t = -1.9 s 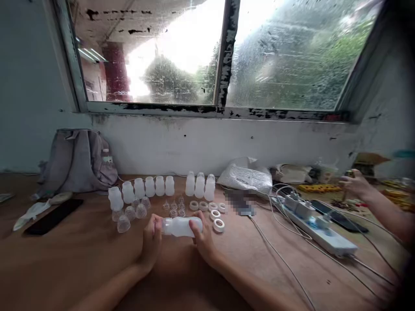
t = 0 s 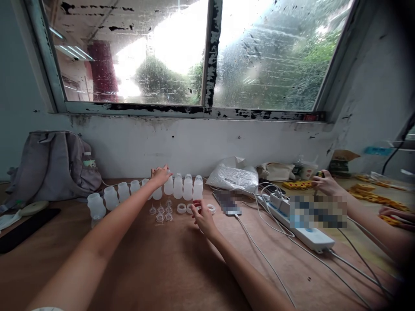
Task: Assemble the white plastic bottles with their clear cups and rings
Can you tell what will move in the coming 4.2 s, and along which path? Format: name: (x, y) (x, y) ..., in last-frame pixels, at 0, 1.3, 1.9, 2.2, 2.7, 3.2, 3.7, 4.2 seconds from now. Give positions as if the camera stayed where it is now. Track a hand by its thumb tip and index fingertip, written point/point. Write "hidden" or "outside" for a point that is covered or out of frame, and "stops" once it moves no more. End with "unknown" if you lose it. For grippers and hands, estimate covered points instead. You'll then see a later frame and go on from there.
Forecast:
white plastic ring: (203, 227) (203, 227) (203, 227) (203, 227) (192, 227) (177, 215) (169, 231) (169, 232)
clear plastic cup: (102, 235) (102, 235) (105, 228) (112, 231) (122, 226) (132, 221) stops
clear bottle nipple: (160, 217) (160, 217) (160, 217) (160, 217) (160, 217) (159, 217) (160, 218) (168, 227)
left hand: (172, 173)/(169, 171) (164, 177)/(164, 171) (110, 226)/(112, 219) (117, 230)/(120, 222) (145, 221)/(149, 214) (162, 217)/(163, 217) (159, 219)/(164, 218) (168, 222)/(171, 224)
right hand: (193, 205)/(193, 204) (192, 208)/(192, 209) (182, 217)/(179, 218) (181, 224)/(177, 223) (192, 226)/(193, 225) (181, 220)/(180, 214) (174, 234)/(172, 221) (175, 238)/(168, 223)

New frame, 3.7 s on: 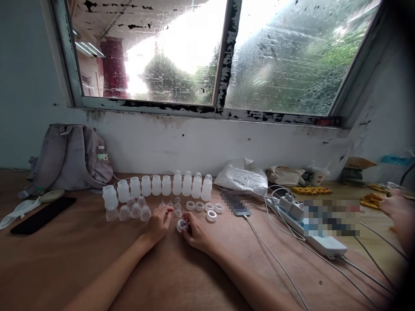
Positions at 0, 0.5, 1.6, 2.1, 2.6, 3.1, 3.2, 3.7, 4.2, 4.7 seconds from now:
white plastic bottle: (167, 185) (167, 185) (167, 185) (167, 185) (168, 185) (174, 221) (176, 220) (176, 217) (176, 218) (178, 224)
white plastic ring: (182, 225) (182, 226) (190, 223) (191, 219) (193, 217) (192, 212) (192, 210) (189, 212) (188, 213) (192, 221)
clear bottle nipple: (171, 213) (179, 222) (188, 223) (191, 221) (192, 220) (193, 213) (194, 210) hidden hidden hidden
left hand: (171, 213)/(175, 213) (180, 218)/(182, 220) (185, 223)/(185, 219) (172, 195)/(170, 186) (171, 183)/(170, 182) (178, 215)/(176, 205) (181, 220)/(175, 203) (181, 225)/(178, 207) (181, 226)/(180, 208) (182, 234)/(183, 213)
right hand: (186, 229)/(183, 217) (186, 233)/(180, 218) (193, 223)/(190, 219) (195, 222)/(187, 217) (192, 219)/(188, 211) (197, 208)/(192, 204) (197, 208)/(195, 204) (191, 214)/(192, 207) (194, 212)/(191, 206) (193, 209)/(199, 223)

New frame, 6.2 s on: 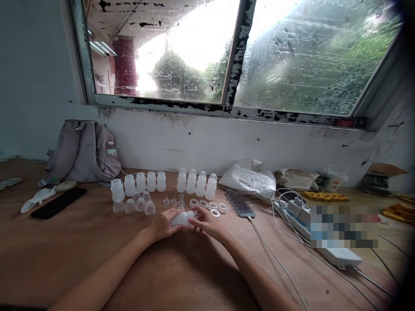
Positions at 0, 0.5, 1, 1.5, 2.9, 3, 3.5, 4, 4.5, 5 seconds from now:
white plastic bottle: (180, 219) (180, 218) (183, 219) (183, 227) (197, 204) (197, 203) (197, 203) (197, 207) (196, 211) (201, 217)
white plastic ring: (191, 217) (191, 216) (193, 217) (192, 211) (188, 195) (188, 195) (188, 194) (186, 203) (183, 210) (186, 219)
clear plastic cup: (150, 208) (150, 208) (150, 208) (150, 208) (150, 207) (153, 206) (167, 207) (173, 200) (176, 209) (179, 220)
clear bottle nipple: hidden hidden hidden hidden (184, 191) (184, 191) (184, 190) (181, 202) (179, 209) hidden
left hand: (184, 229)/(187, 210) (184, 227)/(185, 210) (186, 224)/(185, 210) (189, 220)/(191, 225) (155, 206)/(160, 197) (157, 206)/(164, 198) (170, 208)/(170, 201) (170, 206)/(171, 197) (179, 215)/(180, 204) (184, 227)/(184, 213)
right hand: (190, 219)/(189, 213) (190, 215)/(190, 213) (192, 208)/(191, 214) (195, 211)/(189, 209) (204, 202)/(202, 204) (204, 202)/(202, 204) (206, 202)/(203, 204) (207, 203)/(205, 205) (203, 205)/(202, 208) (207, 210)/(205, 211)

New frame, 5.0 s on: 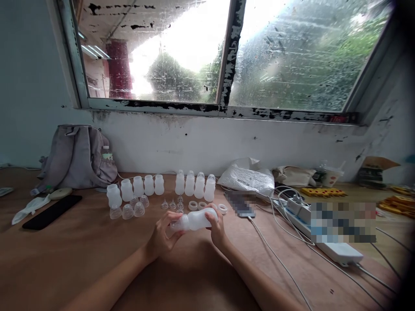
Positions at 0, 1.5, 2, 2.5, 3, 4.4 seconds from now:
white plastic bottle: (200, 219) (170, 175) (170, 183) stops
white plastic ring: (185, 223) (168, 164) (171, 174) stops
white plastic ring: (215, 215) (215, 215) (215, 215) (215, 215) (211, 217) (188, 221)
clear plastic cup: (177, 225) (167, 160) (170, 171) stops
left hand: (183, 231)/(183, 216) (172, 163)/(168, 159) (173, 174)/(172, 169) (173, 173)/(171, 167) (149, 201)/(151, 199) (187, 219)/(188, 219)
right hand: (206, 212)/(204, 213) (190, 218)/(188, 215) (190, 220)/(187, 218) (189, 221)/(187, 218) (209, 213)/(210, 209) (189, 229)/(186, 213)

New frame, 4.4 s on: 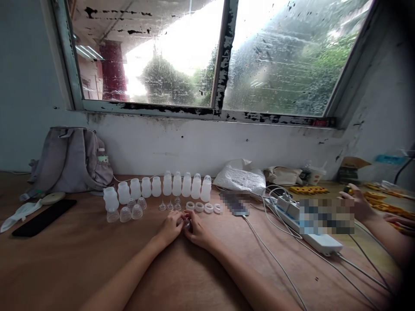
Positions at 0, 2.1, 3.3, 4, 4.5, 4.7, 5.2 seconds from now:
white plastic bottle: (156, 187) (164, 192) (178, 220) (173, 224) (175, 226) (174, 224) (182, 228)
white plastic ring: (187, 222) hidden (191, 210) (188, 217) (189, 220) (187, 215) (191, 215)
clear bottle nipple: (184, 219) hidden (194, 208) (192, 215) (194, 219) (192, 211) (185, 204)
left hand: (185, 220)/(186, 220) (166, 193)/(168, 189) (181, 222)/(179, 211) (176, 218)/(179, 215) (178, 220)/(180, 217) (176, 215)/(182, 217) (187, 225)/(189, 224)

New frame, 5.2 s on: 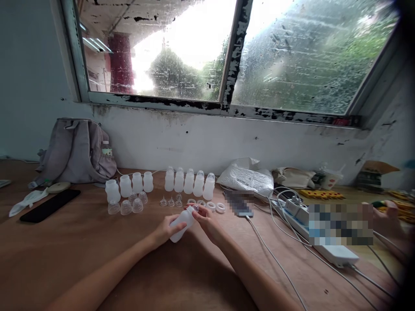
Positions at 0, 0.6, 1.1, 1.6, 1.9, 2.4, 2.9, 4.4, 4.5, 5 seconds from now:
white plastic bottle: (169, 181) (169, 181) (169, 181) (169, 181) (169, 181) (169, 181) (169, 181) (160, 178) (160, 178) (160, 172)
white plastic bottle: (181, 225) (176, 210) (183, 209) (192, 208) (192, 210) (190, 215) (192, 224) (149, 184) stops
white plastic ring: (191, 213) (177, 197) (175, 198) (181, 207) (181, 210) (175, 217) (178, 227) hidden hidden hidden
clear plastic cup: (137, 206) (137, 206) (137, 206) (154, 202) (168, 212) (168, 217) (170, 228) (160, 168) stops
clear bottle nipple: (185, 200) (178, 191) (172, 193) (175, 206) (176, 211) hidden hidden hidden hidden hidden
left hand: (186, 222)/(189, 221) (177, 211)/(177, 202) (172, 210)/(173, 204) (151, 206)/(150, 200) (164, 216)/(165, 208) (168, 222)/(168, 214) (172, 235)/(169, 228) (162, 169)/(163, 166) (162, 169)/(163, 165) (168, 169)/(169, 167)
right hand: (194, 211)/(189, 205) (184, 220)/(182, 211) (189, 215)/(189, 207) (202, 203)/(200, 204) (202, 203)/(200, 204) (197, 207)/(195, 208) (200, 211)/(198, 213) (194, 210)/(192, 207) (195, 209)/(193, 205) (189, 208)/(189, 210)

